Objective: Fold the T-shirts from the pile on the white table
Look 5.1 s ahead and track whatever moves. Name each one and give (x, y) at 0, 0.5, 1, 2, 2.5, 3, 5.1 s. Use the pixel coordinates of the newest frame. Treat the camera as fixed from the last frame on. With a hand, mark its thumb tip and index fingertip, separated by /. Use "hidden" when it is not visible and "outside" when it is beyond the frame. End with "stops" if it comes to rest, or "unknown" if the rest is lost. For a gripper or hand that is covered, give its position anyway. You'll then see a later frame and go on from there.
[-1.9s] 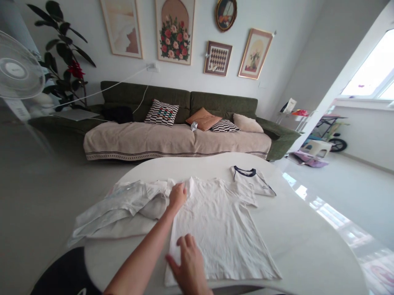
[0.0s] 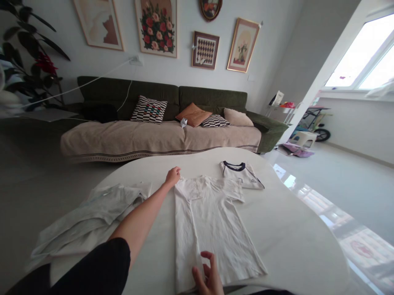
white T-shirt with colorful print: (212, 228) (212, 227) (210, 228) (209, 224) (197, 225) (199, 229) (188, 263)
left hand: (183, 173)/(182, 171) (178, 180)/(176, 181) (177, 181)/(180, 178) (193, 197)/(194, 188) (181, 188)/(182, 180) (185, 191)/(186, 188) outside

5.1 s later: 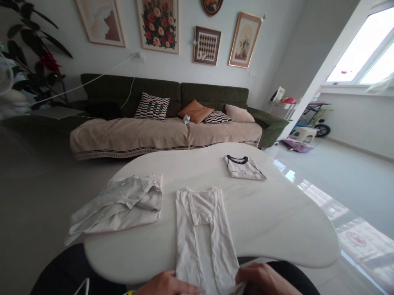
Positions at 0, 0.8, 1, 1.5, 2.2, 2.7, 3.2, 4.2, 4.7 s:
white T-shirt with colorful print: (203, 236) (201, 216) (200, 216) (198, 218) (203, 182) (207, 215) (204, 210) (212, 218) (213, 214)
left hand: (184, 278)/(188, 267) (185, 197)/(185, 194) (184, 197)/(183, 196) (199, 207)/(198, 194) (185, 182)/(185, 177) (193, 227)/(196, 220) unknown
right hand: (247, 280)/(238, 285) (218, 197)/(219, 202) (219, 197)/(220, 202) (204, 203)/(206, 192) (225, 182)/(224, 179) (234, 231)/(226, 224) (211, 234)/(210, 239) (216, 201)/(222, 191) (236, 224)/(238, 220)

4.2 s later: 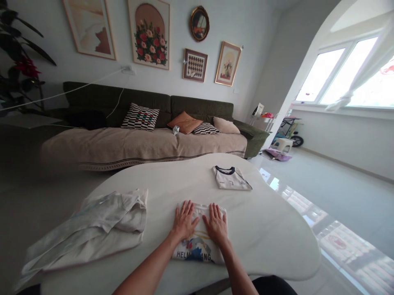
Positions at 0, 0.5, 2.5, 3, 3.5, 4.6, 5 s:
white T-shirt with colorful print: (200, 234) (202, 229) (229, 176) stops
light gray T-shirt: (89, 226) (89, 226) (89, 226) (84, 227) (178, 266) (280, 229) (209, 229)
left hand: (199, 216)/(195, 203) (180, 233)/(178, 223) (120, 212)/(117, 204) (109, 216)/(110, 211) (200, 227)/(199, 210) (158, 195)/(160, 192) (145, 156)/(148, 155)
right hand: (204, 214)/(211, 203) (224, 239)/(227, 233) (219, 210)/(220, 203) (215, 238)/(213, 230) (201, 219)/(198, 217) unknown

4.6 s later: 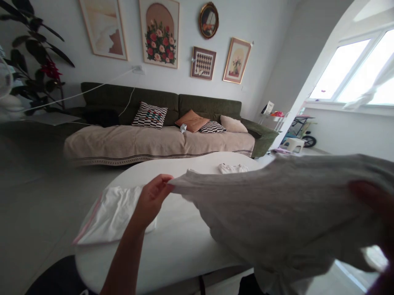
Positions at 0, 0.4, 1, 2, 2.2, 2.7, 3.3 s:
light gray T-shirt: (283, 217) (221, 215) (203, 228) (205, 224) (204, 218) stops
left hand: (176, 186)/(176, 184) (166, 152)/(167, 151) (199, 229)/(196, 213) (194, 219)/(192, 205) (193, 209)/(192, 200) unknown

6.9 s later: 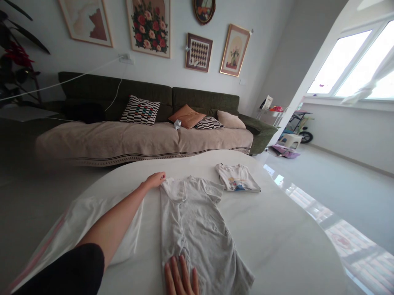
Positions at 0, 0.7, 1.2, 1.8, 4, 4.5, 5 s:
light gray T-shirt: (197, 234) (197, 235) (192, 234) (187, 233) (189, 227) (190, 227) (189, 242)
left hand: (164, 181)/(165, 181) (188, 209)/(185, 196) (188, 208)/(185, 195) (185, 207)/(183, 195) (196, 175)/(193, 176) (196, 174)/(195, 171) (198, 198)/(193, 187)

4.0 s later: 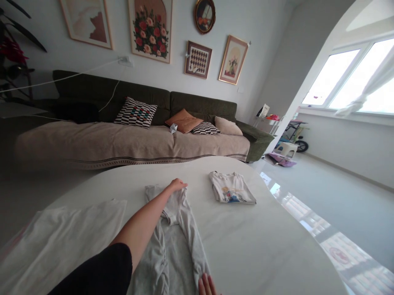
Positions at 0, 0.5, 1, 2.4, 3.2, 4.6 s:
light gray T-shirt: (174, 246) (174, 247) (171, 268) (167, 277) (165, 271) outside
left hand: (187, 183)/(184, 185) (187, 182)/(186, 179) (187, 211)/(182, 198) (153, 230)/(153, 231) (162, 245)/(155, 223) outside

